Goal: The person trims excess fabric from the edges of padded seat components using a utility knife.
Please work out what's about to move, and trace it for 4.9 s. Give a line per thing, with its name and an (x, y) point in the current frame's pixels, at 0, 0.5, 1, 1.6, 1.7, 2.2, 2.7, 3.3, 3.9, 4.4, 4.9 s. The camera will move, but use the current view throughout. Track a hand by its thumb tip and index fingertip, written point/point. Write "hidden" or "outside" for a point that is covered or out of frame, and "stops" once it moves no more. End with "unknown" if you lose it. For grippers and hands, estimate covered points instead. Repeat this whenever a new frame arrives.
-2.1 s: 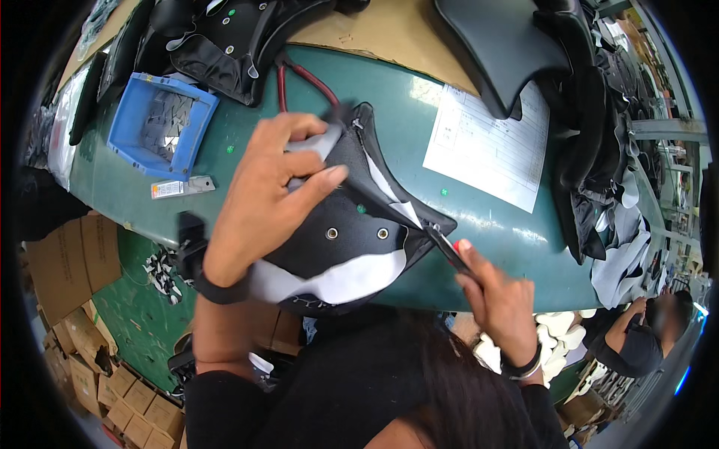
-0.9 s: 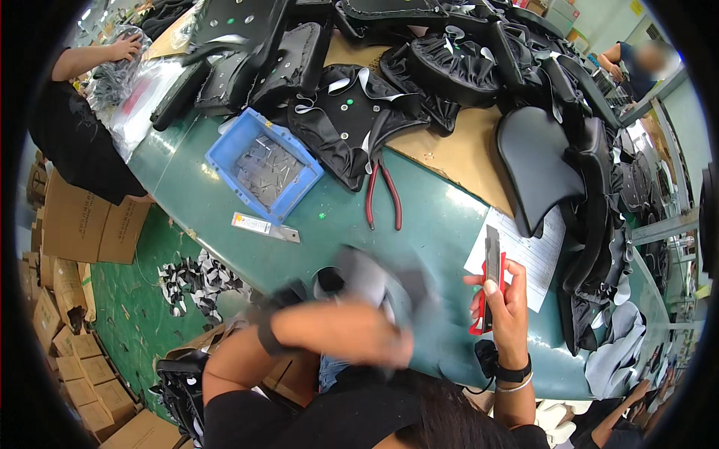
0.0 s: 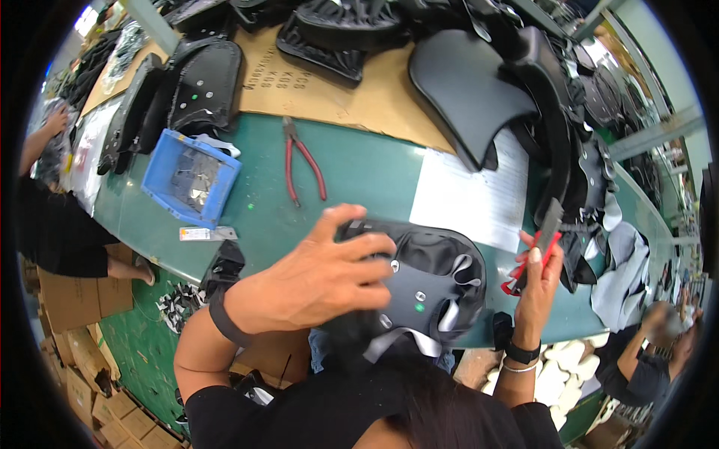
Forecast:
red utility knife: (539, 249) (483, 265) (488, 300) (485, 300) (484, 296) (477, 328) (483, 314) (469, 342) (462, 325) (451, 262) (470, 325)
black padded seat: (413, 286) (410, 277) (410, 273) (416, 281) (414, 282) (419, 279) (403, 289) (413, 291) (399, 285) (393, 294) (414, 255)
black and white fabric strip: hidden hidden hidden hidden hidden hidden hidden (433, 268) (419, 258) (422, 260) (406, 249)
left hand: (357, 289)/(367, 295) (424, 294)/(434, 278) (417, 292)/(424, 274) (455, 297)/(457, 272) (456, 291)/(450, 272) (461, 242)/(432, 257) (445, 309)/(421, 298) (427, 225)/(411, 233) (416, 215)/(400, 231) (405, 266)/(395, 258) (390, 220)/(367, 236)
right hand: (536, 250)/(536, 241) (485, 280)/(492, 248) (503, 321)/(487, 288) (494, 326)/(497, 291) (496, 319)/(496, 283) (472, 354)/(493, 316) (485, 333)/(490, 297) (465, 363)/(481, 328) (460, 344)/(474, 307) (471, 279)/(456, 247) (472, 342)/(473, 307)

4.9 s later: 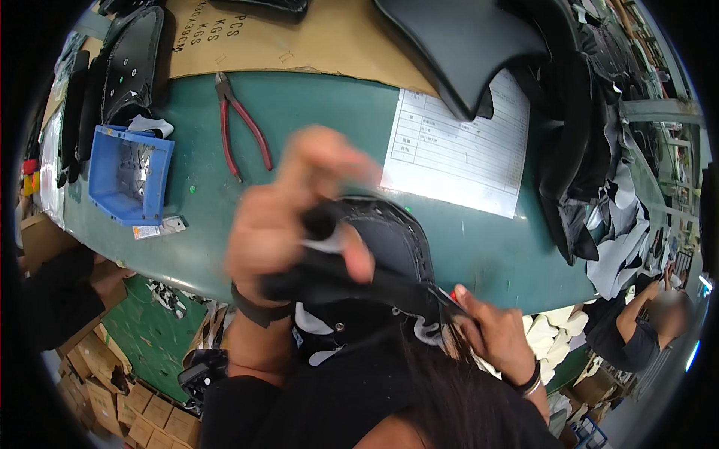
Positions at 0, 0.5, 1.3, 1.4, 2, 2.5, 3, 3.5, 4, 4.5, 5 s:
red utility knife: (454, 304) (457, 312) (440, 292) (436, 259) (408, 266) (422, 284) (424, 319) (429, 266) (451, 288) (375, 263) (337, 323)
black padded seat: (365, 275) (351, 278) (329, 265) (324, 262) (316, 253) (314, 248) (322, 246) (332, 305) (331, 292) (320, 311) (344, 294)
black and white fabric strip: (348, 275) (402, 272) (391, 274) (376, 268) (357, 254) (368, 289) (327, 266) (353, 267) (302, 233) (280, 244) (295, 238)
left hand: (316, 241)/(294, 253) (410, 260)/(384, 269) (392, 244)/(367, 258) (412, 242)/(394, 239) (376, 187)/(373, 190) (348, 274)/(335, 265) (300, 210)/(301, 217) (362, 261)/(370, 247) (384, 303)/(368, 309) (402, 333)/(371, 335) (398, 279)/(390, 263)
right hand: (457, 322)/(457, 286) (460, 326)/(461, 292) (443, 313)/(453, 279) (444, 286)/(449, 248) (403, 284)/(412, 241) (444, 301)/(428, 267) (430, 335)/(434, 304) (440, 289)/(429, 254) (448, 302)/(457, 263) (391, 289)/(376, 247) (371, 319)/(381, 304)

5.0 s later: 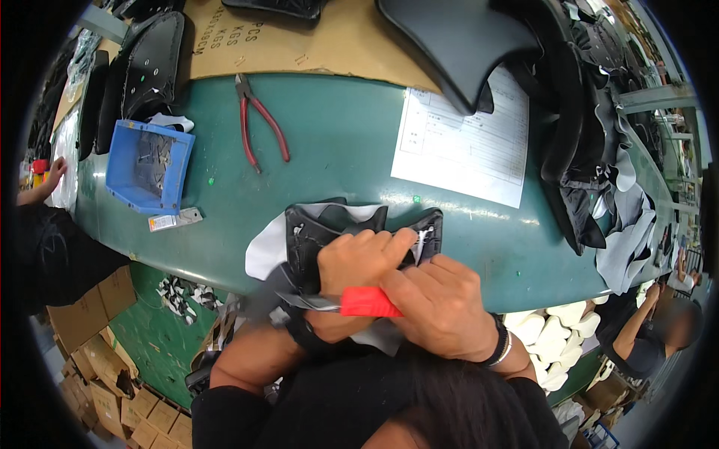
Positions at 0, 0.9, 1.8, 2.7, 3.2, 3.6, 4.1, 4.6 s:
red utility knife: (354, 302) (454, 312) (461, 172) (225, 264) (251, 259) (251, 260) (254, 268) (220, 273)
red-handled cutting pliers: (256, 118) (256, 118) (256, 118) (256, 118) (283, 173) (278, 240) (295, 243) (253, 229)
black padded seat: (362, 275) (372, 274) (337, 170) outside stops
black and white fabric strip: (315, 222) (346, 274) hidden hidden hidden hidden hidden hidden
left hand: (414, 264)/(406, 248) (365, 283)/(347, 271) (170, 197)/(214, 164) (237, 264)/(241, 242) (262, 285)/(259, 239) (262, 289)/(254, 240) (268, 309)/(256, 248) (229, 300)/(223, 244)
right hand: (388, 300)/(398, 282) (451, 329)/(460, 289) (443, 195)/(442, 162) (225, 205)/(235, 167) (317, 208)/(313, 201) (303, 254)/(286, 239) (315, 257)/(302, 248) (266, 251)/(273, 251)

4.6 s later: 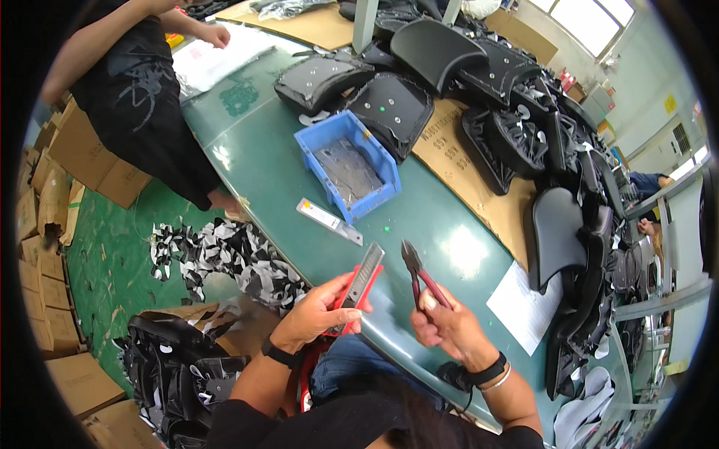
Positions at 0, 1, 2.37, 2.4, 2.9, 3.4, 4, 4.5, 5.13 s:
red utility knife: (357, 290) (579, 366) (504, 328) (502, 326) (502, 375) (501, 368) (490, 374) (500, 365) (503, 330)
red-handled cutting pliers: (421, 281) (433, 213) stops
black padded seat: (579, 326) (579, 326) (464, 340) (464, 340) (465, 337) (472, 337) (473, 333) (464, 337) (466, 330)
left hand: (361, 312)/(367, 272) (584, 315)/(564, 296) (474, 356)/(486, 346) (474, 356)/(486, 346) (476, 353)/(487, 346) (497, 332)/(492, 331) (498, 332)/(483, 331) (492, 334)/(482, 327) (490, 301)/(483, 296)
right hand: (425, 299)/(421, 302) (567, 361)/(574, 357) (501, 353)/(507, 323) (501, 350)/(505, 320) (498, 400)/(506, 372) (496, 387)/(510, 359) (481, 397)/(499, 368) (493, 384)/(509, 358) (500, 350)/(512, 322)

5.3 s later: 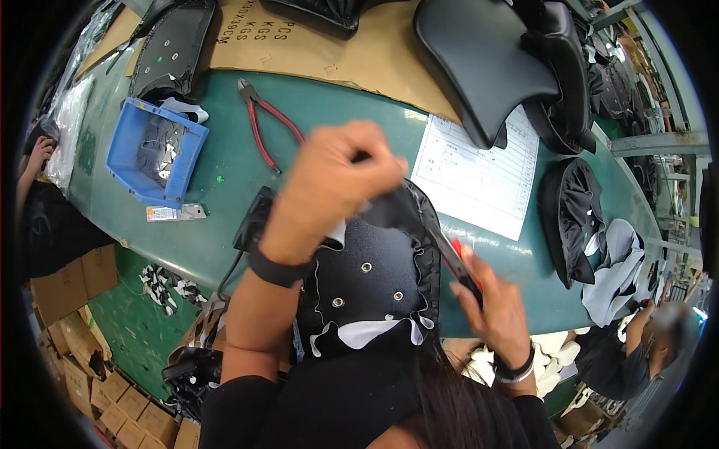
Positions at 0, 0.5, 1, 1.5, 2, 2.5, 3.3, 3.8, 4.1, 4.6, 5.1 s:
red utility knife: (456, 264) (458, 282) (467, 287) (466, 280) (465, 264) (441, 277) (426, 285) (454, 296) (445, 295) (436, 298) (439, 285)
black padded seat: (368, 269) (371, 269) (359, 262) (360, 258) (355, 254) (367, 254) (345, 263) (320, 269) (315, 287) (319, 293) (321, 288)
black and white fabric strip: (382, 208) (408, 225) (356, 199) (346, 186) (335, 191) (353, 186) (310, 195) (314, 242) (278, 297) (321, 300) (339, 295)
left hand: (400, 167)/(381, 181) (423, 239)/(409, 232) (440, 265)/(418, 261) (428, 237)/(409, 240) (428, 246)/(407, 247) (420, 192)/(387, 214) (400, 240)/(370, 243) (301, 231)/(275, 238) (379, 284)/(362, 294) (383, 267)/(346, 283) (379, 281)/(346, 287)
right hand: (454, 292)/(464, 250) (459, 308)/(467, 267) (465, 316)/(471, 277) (464, 301)/(477, 264) (464, 287)/(478, 249) (429, 298)/(450, 268) (428, 302)/(425, 272) (461, 317)/(458, 283) (457, 322)/(450, 287) (437, 322)/(448, 288) (455, 310)/(443, 273)

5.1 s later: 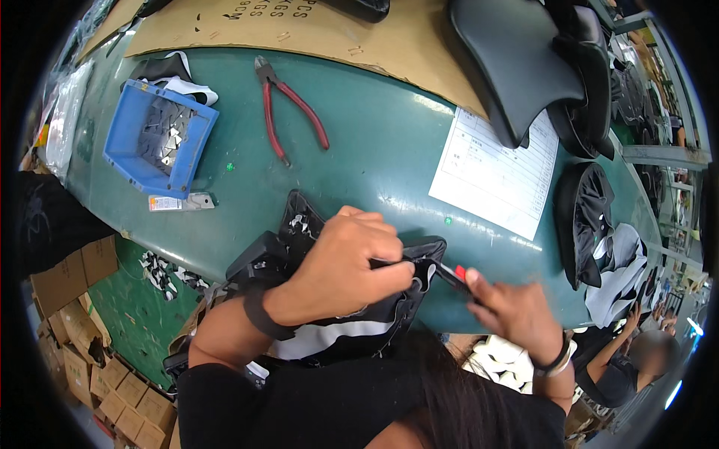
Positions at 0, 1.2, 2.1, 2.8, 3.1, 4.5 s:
red utility knife: (458, 282) (420, 260) (514, 205) (477, 228) (484, 276) (475, 337)
black padded seat: (351, 286) (348, 262) (164, 34) stops
black padded seat: hidden outside outside (376, 237) (391, 282) (383, 283)
black and white fabric strip: (365, 292) (316, 329) hidden hidden hidden hidden
left hand: (407, 279)/(373, 283) (341, 265)/(333, 272) outside (372, 352)/(364, 340) (411, 318)/(428, 290) (467, 316)/(443, 306)
right hand: (472, 308)/(465, 271) (429, 286)/(425, 245) (500, 218)/(499, 203) (466, 253)/(471, 227) (477, 293)/(493, 254) (467, 356)/(481, 323)

